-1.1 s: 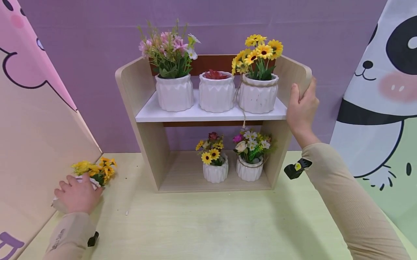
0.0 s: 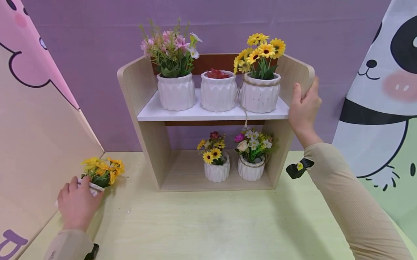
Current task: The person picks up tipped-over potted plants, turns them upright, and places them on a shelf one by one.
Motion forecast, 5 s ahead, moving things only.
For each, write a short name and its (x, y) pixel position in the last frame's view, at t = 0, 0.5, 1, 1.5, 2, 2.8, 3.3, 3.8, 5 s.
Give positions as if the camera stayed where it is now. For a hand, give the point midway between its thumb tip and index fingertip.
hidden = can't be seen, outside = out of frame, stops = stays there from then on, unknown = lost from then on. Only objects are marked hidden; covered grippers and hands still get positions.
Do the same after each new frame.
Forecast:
white pot with yellow sunflowers: (93, 185) (99, 184) (109, 186) (116, 193) (131, 196) (169, 197) (184, 182) (190, 174) hidden
left hand: (94, 184) (97, 185) (106, 190) (112, 198) (126, 203) (162, 201) (177, 186) (184, 180) unknown

